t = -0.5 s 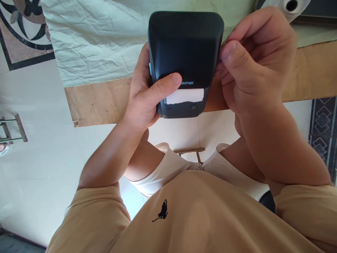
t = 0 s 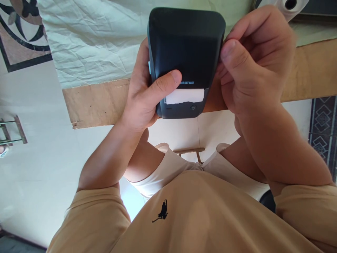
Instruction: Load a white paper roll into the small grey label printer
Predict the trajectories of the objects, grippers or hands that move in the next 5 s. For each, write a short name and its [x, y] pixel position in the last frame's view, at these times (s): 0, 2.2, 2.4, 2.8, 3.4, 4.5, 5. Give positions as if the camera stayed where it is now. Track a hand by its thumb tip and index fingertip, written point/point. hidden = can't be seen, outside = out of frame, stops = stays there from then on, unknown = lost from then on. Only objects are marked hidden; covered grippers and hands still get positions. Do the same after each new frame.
small dark grey label printer: [184, 63] [184, 74] [188, 77] [189, 79] [185, 70] [178, 68] [183, 68]
thin white paper roll with wide black core: hidden [191, 75] [193, 79] hidden hidden [219, 46] [223, 43]
left hand: [171, 84]/[174, 40] [167, 69]/[190, 57] [168, 67]/[191, 62] [157, 55]/[180, 53] [158, 55]/[177, 40] [108, 27]/[174, 3] [132, 50]/[179, 19]
right hand: [221, 44]/[227, 51] [206, 65]/[213, 64] [197, 88]/[204, 65] unknown

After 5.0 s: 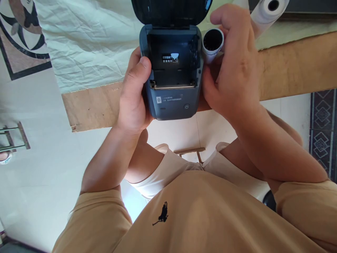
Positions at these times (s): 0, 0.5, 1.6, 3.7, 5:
small dark grey label printer: [172, 69] [173, 71] [172, 71] [171, 76] [173, 72]
thick white paper roll with narrow core: [266, 15] hidden [252, 26] [175, 64] hidden
left hand: [120, 54]/[165, 23] [128, 58]/[161, 44] [139, 50]/[177, 35] [95, 3]/[146, 0] [153, 93]/[160, 57]

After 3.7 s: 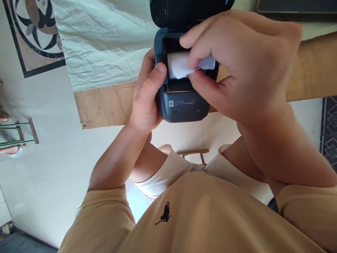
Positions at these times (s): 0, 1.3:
left hand: [119, 3]/[165, 1] [167, 92]/[175, 57]
right hand: [186, 76]/[185, 63] [238, 60]/[253, 96]

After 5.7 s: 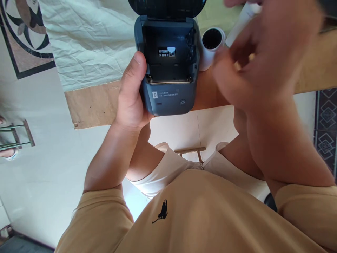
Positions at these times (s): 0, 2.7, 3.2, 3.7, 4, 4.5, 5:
small dark grey label printer: [168, 63] [169, 72] [169, 70] [169, 67] [172, 63] [172, 65] [172, 59]
thin white paper roll with wide black core: [212, 46] [174, 60] [172, 68] [170, 75] [174, 89] hidden hidden
left hand: outside/[182, 14] [133, 29]/[171, 54] [120, 41]/[164, 69] [160, 88]/[154, 29] [168, 84]/[165, 45] [113, 40]/[162, 40] outside/[167, 23]
right hand: [214, 65]/[211, 22] [182, 56]/[172, 31] [185, 72]/[177, 67] [204, 51]/outside [252, 9]/outside [180, 76]/[181, 20] unknown

